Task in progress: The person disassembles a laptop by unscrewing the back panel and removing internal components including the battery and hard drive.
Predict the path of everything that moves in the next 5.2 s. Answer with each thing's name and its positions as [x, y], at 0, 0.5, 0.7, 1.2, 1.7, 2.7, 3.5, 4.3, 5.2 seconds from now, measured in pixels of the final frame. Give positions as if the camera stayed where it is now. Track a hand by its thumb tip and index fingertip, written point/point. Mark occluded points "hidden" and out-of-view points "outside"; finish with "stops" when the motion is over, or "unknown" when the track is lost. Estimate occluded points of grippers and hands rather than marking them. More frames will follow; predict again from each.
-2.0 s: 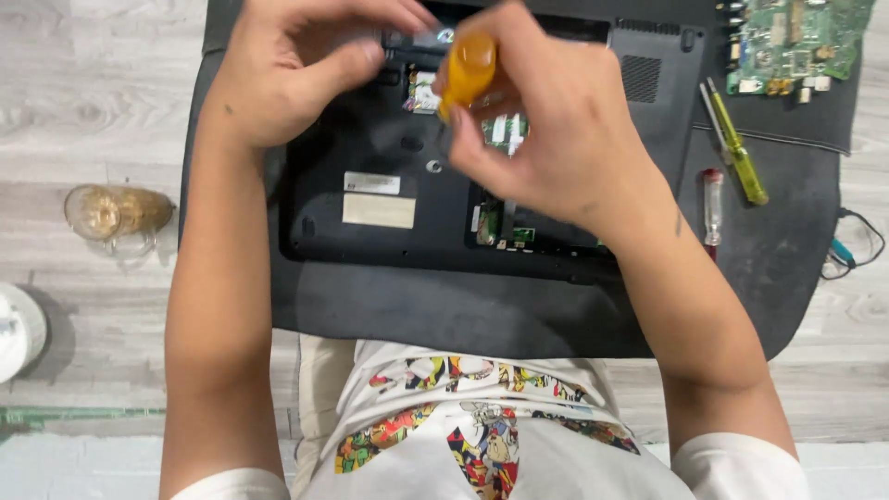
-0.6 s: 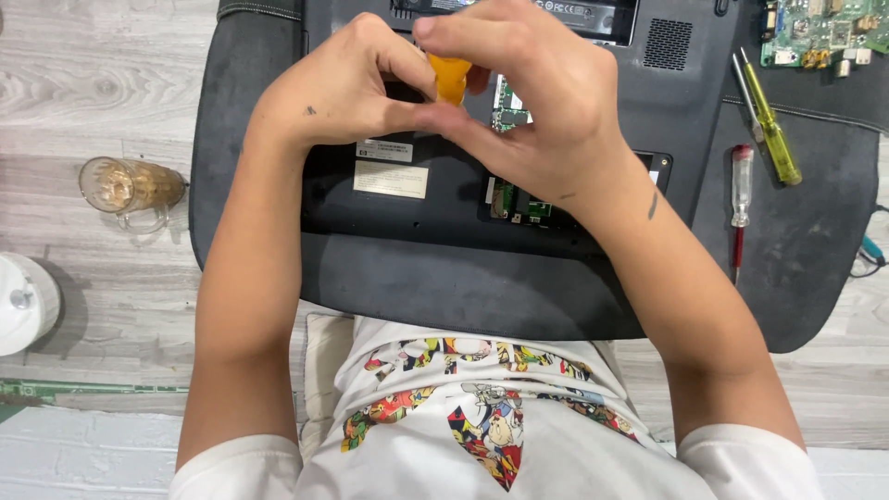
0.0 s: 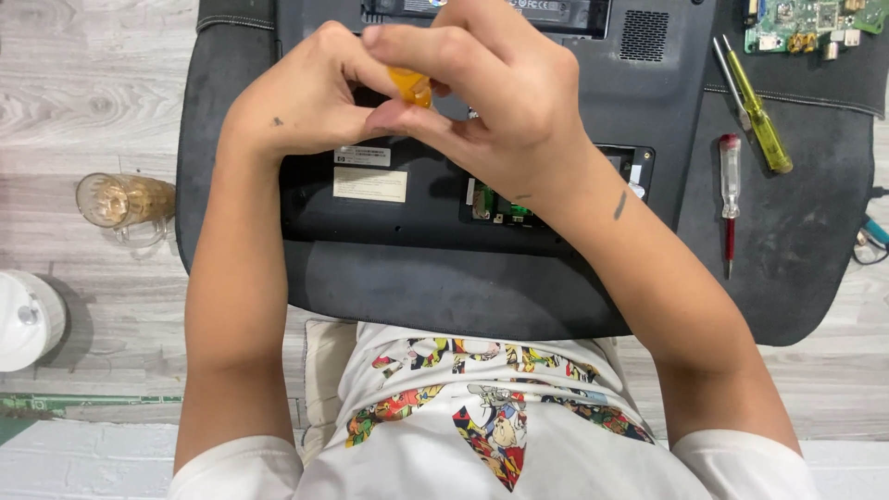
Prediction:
orange-handled screwdriver: [411, 87] [401, 83] [386, 80] [398, 71] [398, 63] [406, 75] [413, 67] [419, 74] [399, 50]
left hand: [425, 121]/[412, 122] [421, 124]/[430, 115] [425, 110]/[402, 95] [442, 144]/[431, 127] [443, 119]/[419, 101] [433, 124]/[413, 111] [449, 135]/[425, 107] [434, 133]/[410, 90] [412, 127]/[399, 104]
right hand: [376, 111]/[383, 45] [386, 120]/[354, 37] [372, 97]/[355, 26] [386, 111]/[390, 14] [382, 125]/[405, 65] [393, 111]/[406, 82] [380, 126]/[390, 49] [398, 139]/[405, 109] [417, 114]/[388, 67]

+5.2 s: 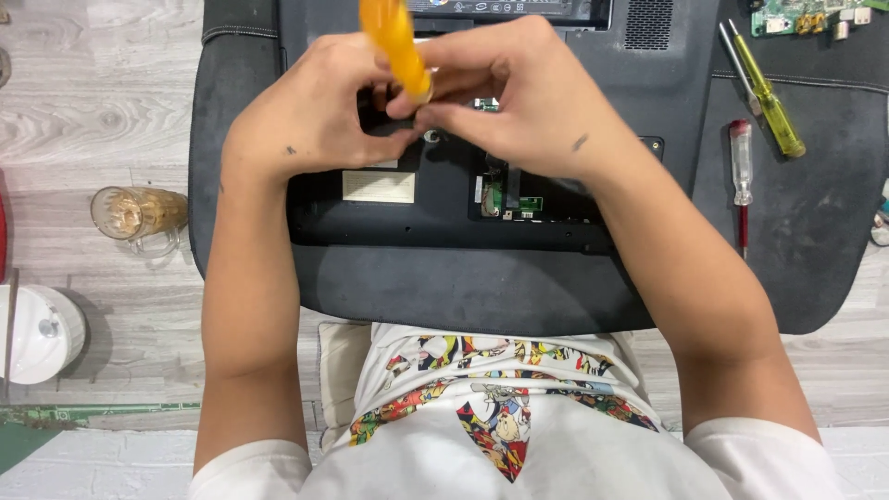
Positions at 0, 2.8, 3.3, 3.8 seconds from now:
orange-handled screwdriver: [399, 56] [816, 104] [812, 104] [817, 98]
left hand: [414, 130]/[400, 108] outside unknown
right hand: [418, 117]/[388, 72] [754, 130]/[792, 110] stops

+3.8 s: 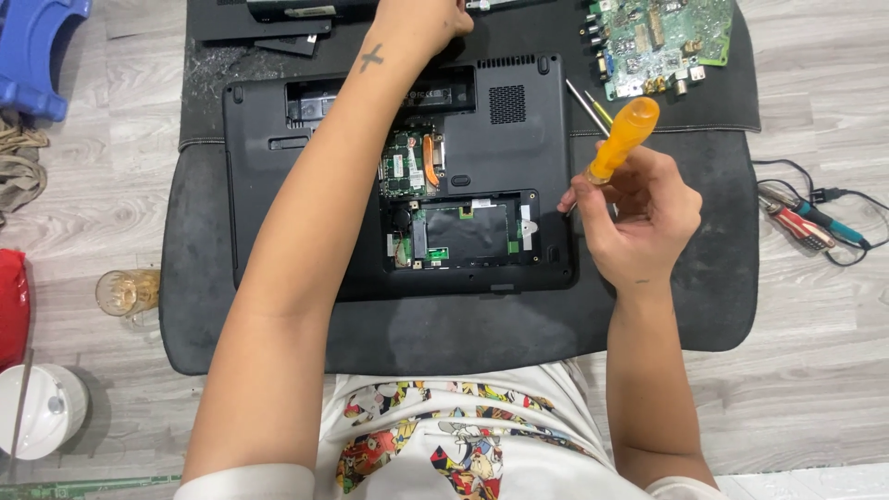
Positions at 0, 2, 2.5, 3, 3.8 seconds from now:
orange-handled screwdriver: [618, 144] [621, 140] [611, 141] [617, 139] [548, 204]
long black laptop battery: [308, 8] [308, 8] [308, 8] [308, 8] [337, 0]
left hand: [452, 7]/[444, 14] [431, 26]/[433, 26] unknown
right hand: [579, 174]/[605, 152] [592, 166]/[607, 152] [603, 163]/[614, 137] [607, 157]/[621, 137] [544, 219]/[548, 192]

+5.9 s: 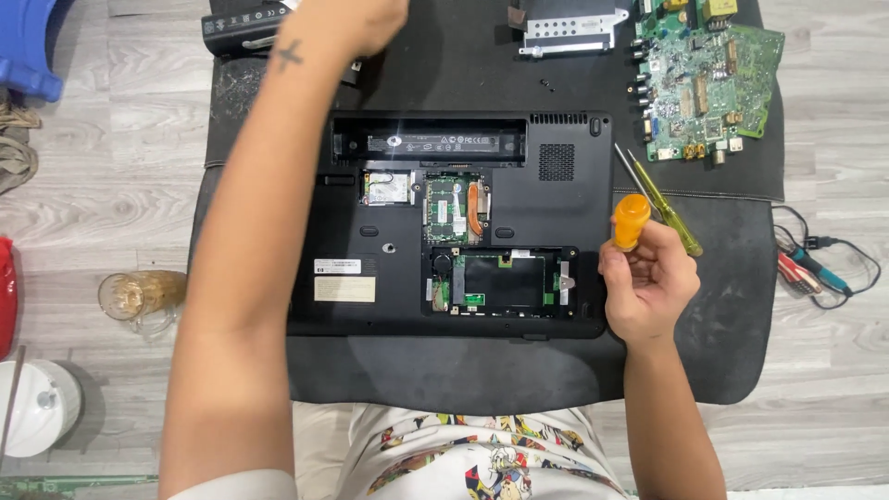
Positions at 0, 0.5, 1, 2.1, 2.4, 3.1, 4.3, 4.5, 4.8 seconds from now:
orange-handled screwdriver: [628, 226] [620, 227] [700, 212] [778, 288] [777, 364] [655, 364] [658, 354] [649, 350] [662, 337]
right hand: [613, 244]/[622, 221] [605, 245]/[617, 222] [648, 228]/[671, 209] [686, 282]/[707, 274] [696, 355]/[722, 338] [597, 342]/[614, 328] [630, 334]/[648, 347] [632, 333]/[632, 340] [629, 322]/[643, 333]

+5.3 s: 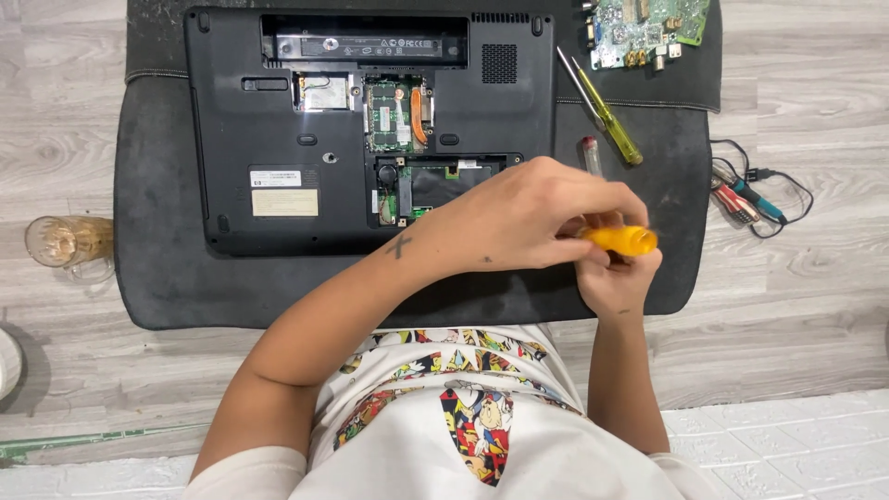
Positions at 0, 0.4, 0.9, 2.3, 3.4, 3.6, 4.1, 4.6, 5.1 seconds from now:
orange-handled screwdriver: [615, 240] [595, 232] [606, 236] [593, 223] [618, 247] [627, 238] [625, 231] [533, 244] [505, 242]
left hand: [603, 244]/[636, 224] [606, 273]/[643, 224] [610, 263]/[621, 233] [594, 276]/[611, 211] [434, 182]/[434, 181] [434, 182]/[434, 182] [434, 185]/[436, 182] [443, 233]/[440, 222] [439, 218]/[442, 213]
right hand: [584, 238]/[591, 250] [568, 230]/[579, 234] [567, 237]/[587, 257] [558, 233]/[563, 229] [555, 236]/[570, 225] [565, 236]/[577, 230] [564, 235]/[575, 229] [469, 234]/[480, 235] [463, 230]/[463, 237]

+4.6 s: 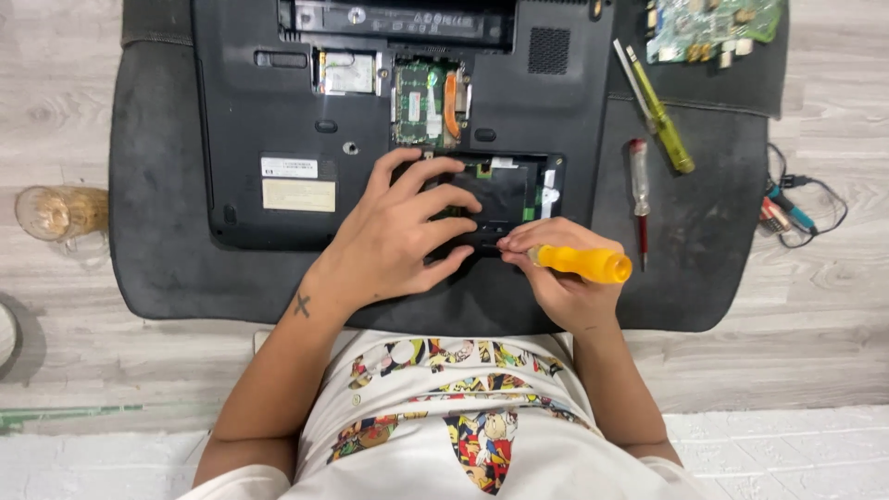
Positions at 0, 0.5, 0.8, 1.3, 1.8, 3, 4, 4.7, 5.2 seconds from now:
orange-handled screwdriver: [572, 261] [542, 257] [522, 263] [532, 266] [540, 272] [533, 273] [523, 258] [545, 263] [564, 274]
left hand: [471, 240]/[469, 228] [470, 225]/[474, 220] [487, 248]/[529, 198] [530, 258]/[558, 259] [500, 247]/[566, 242] [522, 273]/[539, 252] [520, 276]/[531, 246] [505, 246]/[535, 213] [456, 209]/[471, 194]
right hand: [500, 243]/[513, 246] [495, 240]/[495, 249] [494, 248]/[503, 241] [505, 254]/[519, 238] [527, 269]/[526, 256] [504, 275]/[508, 249] [490, 258]/[494, 249] [491, 250]/[501, 240] [491, 252]/[498, 239]

